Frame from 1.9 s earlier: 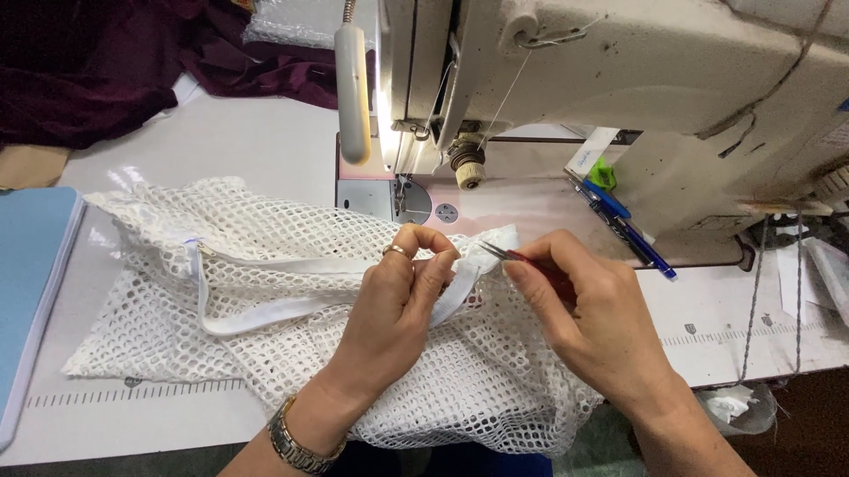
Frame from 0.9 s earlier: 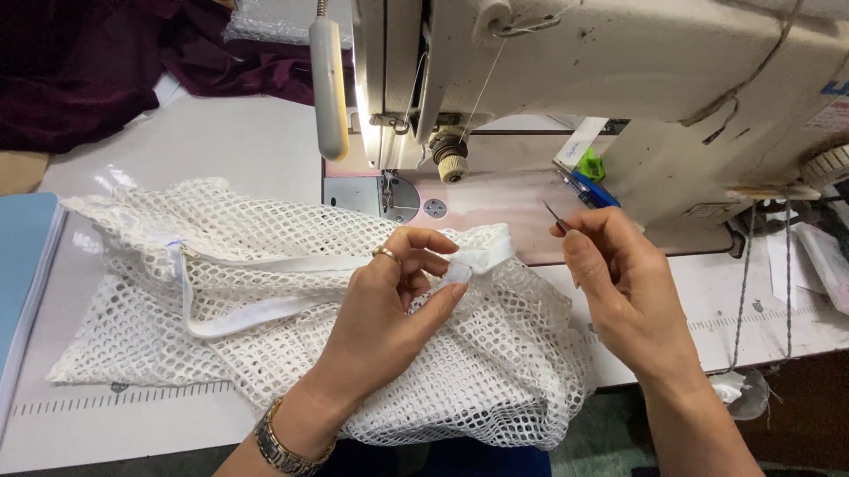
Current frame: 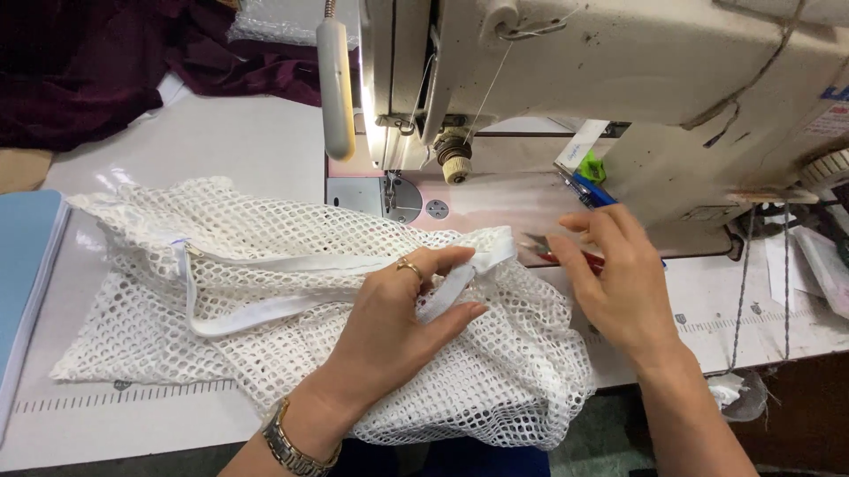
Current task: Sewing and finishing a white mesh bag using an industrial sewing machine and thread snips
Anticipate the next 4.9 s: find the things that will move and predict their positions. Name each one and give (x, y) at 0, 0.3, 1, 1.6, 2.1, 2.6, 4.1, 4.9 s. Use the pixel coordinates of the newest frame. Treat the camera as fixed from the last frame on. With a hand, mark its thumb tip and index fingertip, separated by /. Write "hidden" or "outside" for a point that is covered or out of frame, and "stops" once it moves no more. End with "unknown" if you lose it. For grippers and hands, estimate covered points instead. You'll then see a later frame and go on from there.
white mesh zipper bag: (318, 311) (319, 313) (313, 322) (290, 325) (297, 327) (311, 316) stops
red thread snips: (560, 254) (599, 269) (599, 269) (599, 269) (599, 269) (599, 269) (500, 278) (516, 263)
left hand: (481, 310)/(470, 251) (473, 279)/(474, 271) (481, 319)/(477, 301) (418, 293)/(412, 329) (420, 289)/(418, 331) (458, 330)/(462, 295) (436, 302)/(455, 250) (426, 310)/(459, 255)
right hand: (551, 247)/(559, 230) (532, 292)/(533, 294) (526, 304)/(484, 237) (494, 310)/(489, 312) (476, 281)/(479, 293) (483, 260)/(487, 277) (468, 290)/(461, 267) (462, 283)/(459, 267)

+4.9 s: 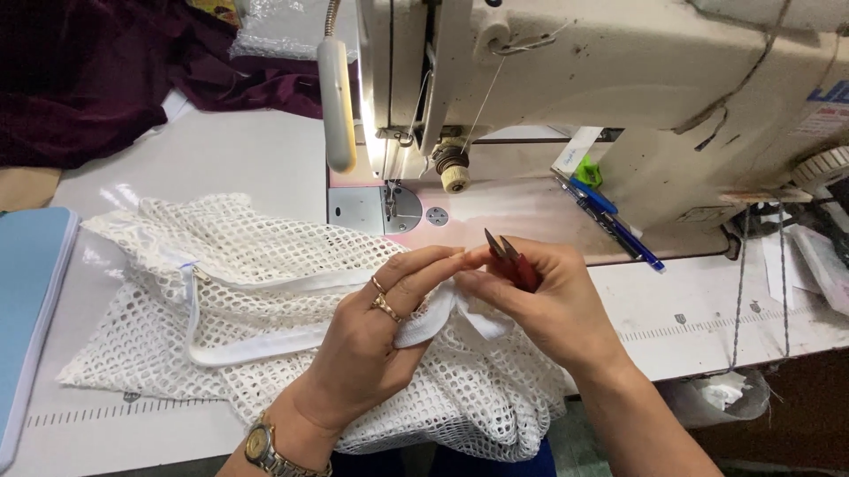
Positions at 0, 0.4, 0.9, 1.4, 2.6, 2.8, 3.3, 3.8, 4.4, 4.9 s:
white mesh zipper bag: (312, 321) (334, 307) (352, 319) (335, 339) (388, 340) (378, 340) (382, 373) (425, 363) (408, 347) (361, 349)
red thread snips: (515, 264) (699, 339) (658, 308) (603, 262) stops
left hand: (429, 312)/(459, 257) (443, 323)/(462, 269) (478, 313)/(484, 283) (485, 245)/(481, 219) (54, 257)/(100, 208) outside (69, 370)/(93, 333) (173, 358)/(180, 334) (178, 355)/(181, 325) (181, 346)/(183, 319)
right hand: (463, 285)/(460, 269) (641, 332)/(649, 346) (646, 311)/(639, 283) (579, 314)/(558, 315) (628, 212)/(625, 198) (680, 219)/(684, 204) (512, 277)/(507, 271) (210, 330)/(250, 361) (229, 347)/(237, 335) (460, 297)/(470, 318)

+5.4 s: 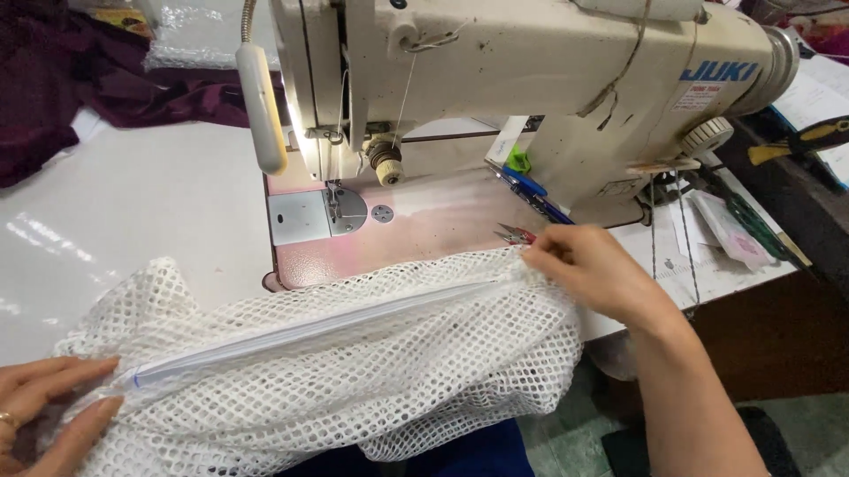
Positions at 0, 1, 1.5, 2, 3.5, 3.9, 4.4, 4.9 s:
white mesh zipper bag: (332, 364) outside hidden outside (50, 431) (103, 425) (139, 417) (171, 395)

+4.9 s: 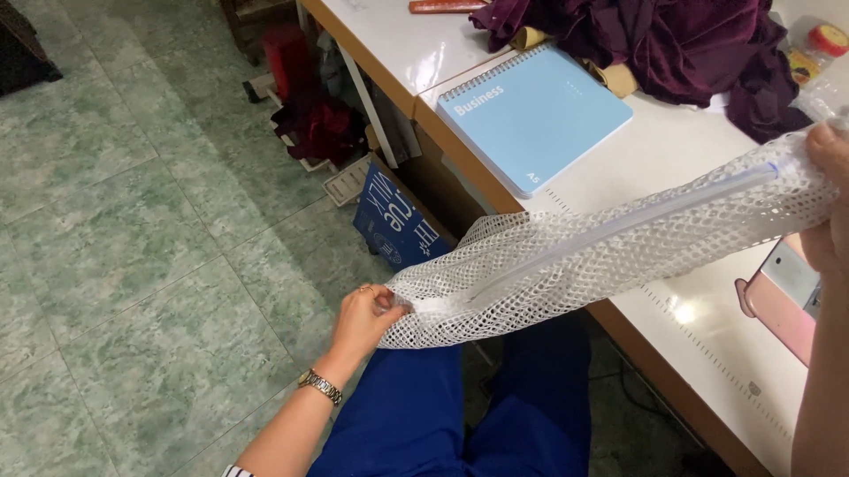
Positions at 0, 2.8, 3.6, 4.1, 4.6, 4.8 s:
white mesh zipper bag: (590, 249) (736, 283) (724, 276) (741, 282) (740, 286) (722, 283)
left hand: (407, 308)/(394, 301) (505, 93)/(511, 102) (522, 94)/(530, 90) (541, 66)/(554, 65) (821, 308)/(826, 295) (805, 352)/(827, 338)
right hand: (815, 134)/(810, 142) outside outside outside outside outside

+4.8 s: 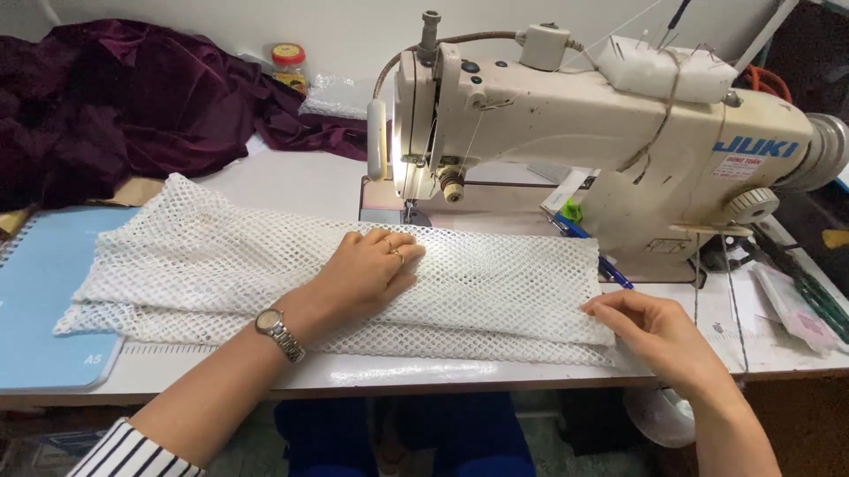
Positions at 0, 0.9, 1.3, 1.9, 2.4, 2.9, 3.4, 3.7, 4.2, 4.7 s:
white mesh zipper bag: (338, 285) (362, 302) (352, 289) (350, 292) (338, 309) (289, 367) (248, 253) (289, 290) (289, 326) (280, 327)
left hand: (416, 280)/(425, 255) (122, 263)/(97, 260) (90, 209)/(72, 210) (130, 291)/(74, 304) (77, 306)/(65, 274) outside unknown
right hand: (592, 310)/(581, 316) (591, 312)/(576, 316) (605, 297)/(593, 294) (588, 350)/(615, 338) (608, 338)/(619, 322) (658, 288)/(649, 265) (538, 294)/(534, 244) (626, 268)/(617, 267) (569, 282)/(574, 281) (503, 459)/(481, 445)

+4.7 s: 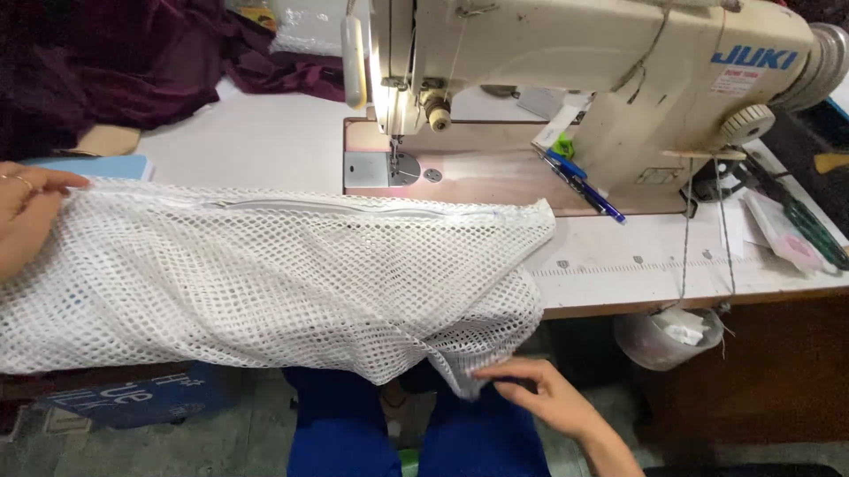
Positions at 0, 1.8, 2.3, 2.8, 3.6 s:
white mesh zipper bag: (272, 281) (316, 274) (295, 280) (280, 279) (316, 277)
right hand: (499, 388)/(477, 377) (556, 256)/(567, 261) (550, 220)/(564, 232) (547, 234)/(558, 240) (551, 245)/(560, 247)

